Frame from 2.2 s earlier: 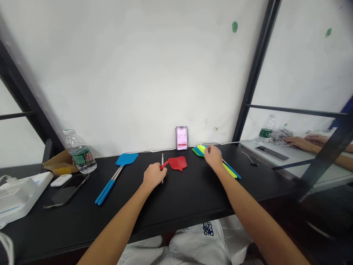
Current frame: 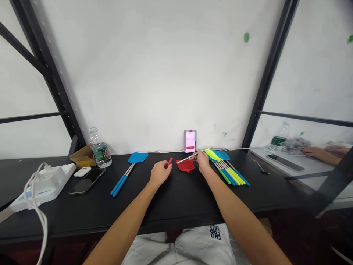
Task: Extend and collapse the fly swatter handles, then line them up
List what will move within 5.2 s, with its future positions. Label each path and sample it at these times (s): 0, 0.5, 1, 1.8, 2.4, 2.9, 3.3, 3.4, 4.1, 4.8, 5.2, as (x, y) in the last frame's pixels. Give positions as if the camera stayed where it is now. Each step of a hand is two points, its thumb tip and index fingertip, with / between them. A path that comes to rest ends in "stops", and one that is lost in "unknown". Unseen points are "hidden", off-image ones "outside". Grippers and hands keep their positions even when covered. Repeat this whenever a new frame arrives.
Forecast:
red fly swatter head: (186, 165) (186, 165) (186, 165) (186, 165) (186, 165) (183, 164) (186, 161) (194, 149) (202, 144) (198, 144) (196, 144)
telescopic metal rod of red swatter: (186, 158) (186, 157) (185, 156) (183, 157) (181, 155) (178, 155) (177, 153) (177, 154) (179, 156) stops
right hand: (198, 150)/(195, 153) (199, 149)/(195, 152) (198, 148)/(193, 151) (192, 148)/(188, 153) (193, 148)/(188, 156) (180, 169)/(189, 163) (187, 157)/(190, 160) (194, 149)/(195, 152) (201, 147)/(202, 150) (198, 145)/(199, 151) (196, 146)/(198, 152)

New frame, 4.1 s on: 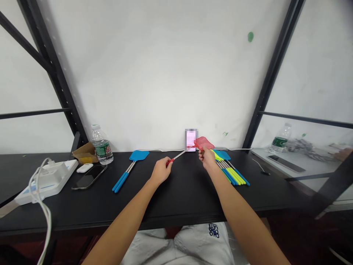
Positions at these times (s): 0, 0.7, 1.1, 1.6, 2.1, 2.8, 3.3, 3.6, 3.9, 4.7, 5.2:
red fly swatter head: (204, 144) (199, 143) (197, 143) (196, 145) (196, 145) (196, 145) (196, 145) (195, 144) (193, 143) (193, 143) (199, 145)
right hand: (202, 146)/(203, 149) (199, 144)/(200, 150) (197, 145)/(198, 151) (196, 146)/(198, 151) (196, 146)/(198, 152) (196, 147)/(198, 152) (195, 147)/(198, 152) (194, 147)/(197, 152) (193, 147)/(195, 152) (190, 148)/(190, 155) (184, 151)/(190, 158)

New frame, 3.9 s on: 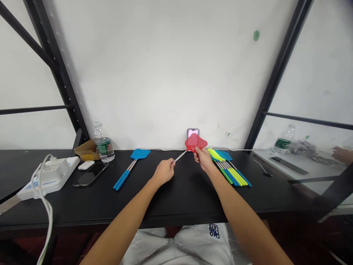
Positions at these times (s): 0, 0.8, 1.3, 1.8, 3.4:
red fly swatter head: (195, 143) (195, 143) (201, 145) (204, 145) (215, 146)
left hand: (173, 164)/(175, 167) (174, 163)/(175, 167) (176, 164)/(177, 168) (175, 162)/(176, 165) (163, 164)/(164, 165)
right hand: (195, 146)/(197, 152) (192, 148)/(192, 154) (186, 150)/(191, 158) (188, 149)/(194, 155) (213, 145)/(214, 149)

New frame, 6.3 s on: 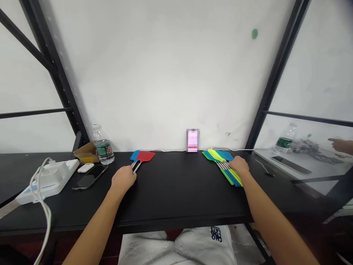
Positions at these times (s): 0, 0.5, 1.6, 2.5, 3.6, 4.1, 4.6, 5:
blue fly swatter head: (226, 155) (227, 150) (185, 136) (204, 145) (198, 145) (209, 151) (210, 149) (211, 147)
blue telescopic fly swatter handle: hidden hidden (192, 153) (177, 163) (177, 164) (181, 167) (183, 167) (186, 167)
left hand: (133, 174)/(132, 175) (135, 173)/(131, 175) (175, 169)/(171, 165) (178, 164)/(177, 165) (179, 165)/(179, 169) (183, 169)/(183, 169) (187, 169)/(186, 171) (189, 168)/(188, 172)
right hand: (232, 164)/(234, 162) (232, 159)/(233, 159) (190, 150)/(192, 153) (188, 152)/(185, 159) (184, 154)/(182, 164) (195, 152)/(195, 154) (198, 148)/(196, 159) (199, 147)/(198, 158)

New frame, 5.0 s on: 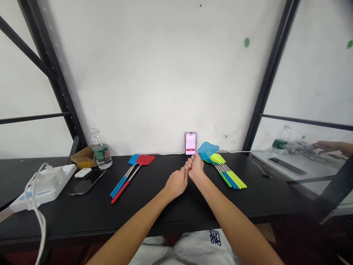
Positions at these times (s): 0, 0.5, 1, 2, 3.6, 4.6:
blue fly swatter head: (207, 150) (208, 151) (209, 150) (206, 150) (191, 153) (189, 154)
blue telescopic fly swatter handle: (184, 170) (184, 170) (185, 170) (184, 170) (158, 182) (157, 182)
left hand: (187, 171)/(186, 175) (188, 171)/(187, 174) (189, 171)/(187, 174) (188, 168)/(184, 175) (180, 164)/(179, 169) (179, 164)/(177, 168)
right hand: (196, 150)/(195, 161) (197, 150)/(197, 161) (197, 150)/(197, 160) (196, 150)/(196, 158) (185, 155)/(187, 163) (197, 148)/(197, 152)

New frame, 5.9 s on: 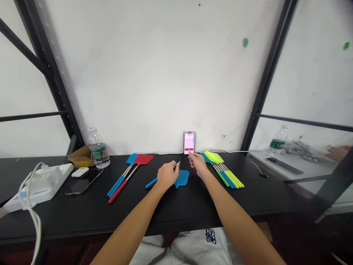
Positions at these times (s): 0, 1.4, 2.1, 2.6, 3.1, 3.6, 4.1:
blue telescopic fly swatter handle: (154, 182) (155, 182) (155, 182) (156, 181) (178, 165) (178, 164) (182, 165)
left hand: (178, 164)/(176, 169) (176, 165)/(176, 169) (177, 165)/(177, 169) (177, 166)/(177, 169) (179, 166)/(177, 169) (178, 166)/(178, 168) (182, 165)/(182, 167)
right hand: (188, 152)/(189, 158) (180, 164)/(179, 165) (180, 164)/(180, 166) (179, 161)/(180, 168) (191, 151)/(189, 158) (181, 156)/(181, 164) (189, 150)/(184, 157)

